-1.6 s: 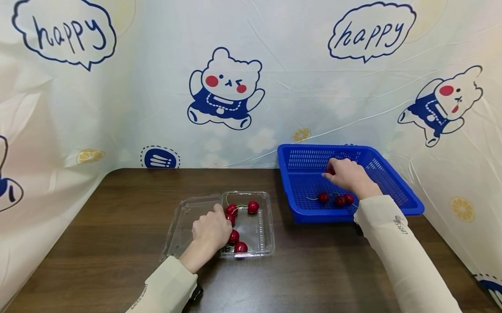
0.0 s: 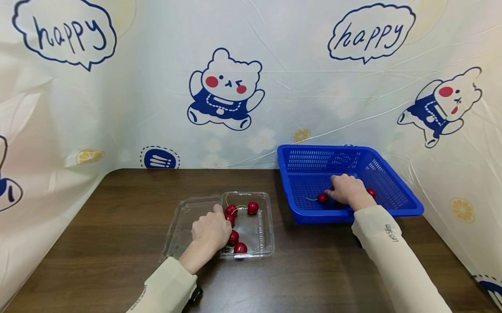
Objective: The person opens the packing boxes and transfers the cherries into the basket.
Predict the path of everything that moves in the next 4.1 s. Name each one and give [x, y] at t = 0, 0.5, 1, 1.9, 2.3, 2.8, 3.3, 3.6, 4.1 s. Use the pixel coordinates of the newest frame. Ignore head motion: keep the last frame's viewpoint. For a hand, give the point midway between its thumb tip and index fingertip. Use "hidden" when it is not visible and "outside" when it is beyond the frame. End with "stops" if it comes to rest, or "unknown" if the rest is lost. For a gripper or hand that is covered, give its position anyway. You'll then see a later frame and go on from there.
right hand: [323, 191] [325, 189] [325, 187] [319, 179] [307, 177] [292, 178] [272, 185] [262, 191] [247, 212]

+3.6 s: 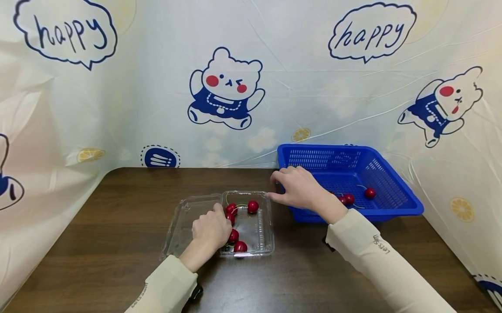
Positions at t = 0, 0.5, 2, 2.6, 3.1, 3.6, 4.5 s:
red cherry: [240, 247] [240, 247] [243, 246] [250, 237] stops
right hand: [262, 191] [247, 211] [234, 248] [240, 242] [239, 244] [237, 245] [239, 241]

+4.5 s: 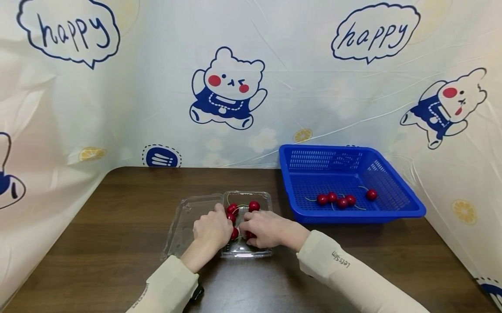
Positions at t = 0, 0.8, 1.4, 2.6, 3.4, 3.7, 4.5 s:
red cherry: [250, 236] [253, 224] [263, 194] [301, 163] [319, 159] [323, 160] [336, 167]
right hand: [240, 241] [241, 230] [248, 201] [284, 170] [302, 164] [307, 164] [320, 172]

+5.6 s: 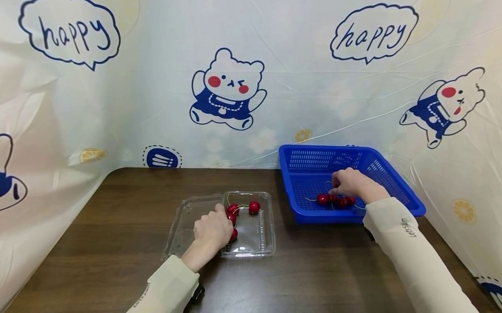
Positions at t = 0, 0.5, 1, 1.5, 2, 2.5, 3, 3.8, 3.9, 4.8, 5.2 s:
red cherry: [336, 183] [334, 190] [332, 198] [330, 205] stops
right hand: [325, 192] [324, 195] [323, 195] [324, 195] [324, 194] [321, 186] [313, 177] [288, 167] [285, 167] [253, 185] [244, 196]

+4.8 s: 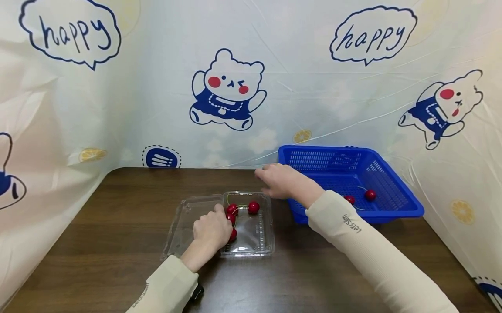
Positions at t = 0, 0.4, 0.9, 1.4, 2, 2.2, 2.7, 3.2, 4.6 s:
right hand: [253, 185] [243, 196] [241, 207] [241, 214] stops

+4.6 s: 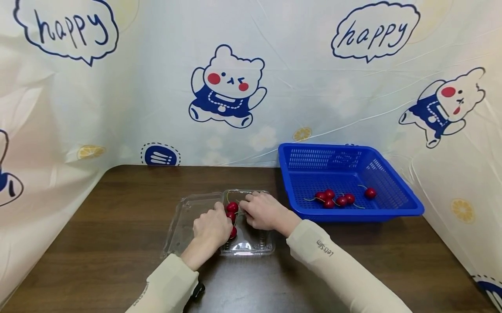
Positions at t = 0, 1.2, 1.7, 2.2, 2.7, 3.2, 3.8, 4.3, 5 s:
red cherry: hidden [266, 181] [269, 174] [279, 168] [294, 164] [307, 165] [320, 166] [325, 169] [328, 175]
right hand: [240, 213] [255, 185] [258, 177] [268, 172] [283, 168] [294, 169] [309, 171] [313, 174] [318, 180]

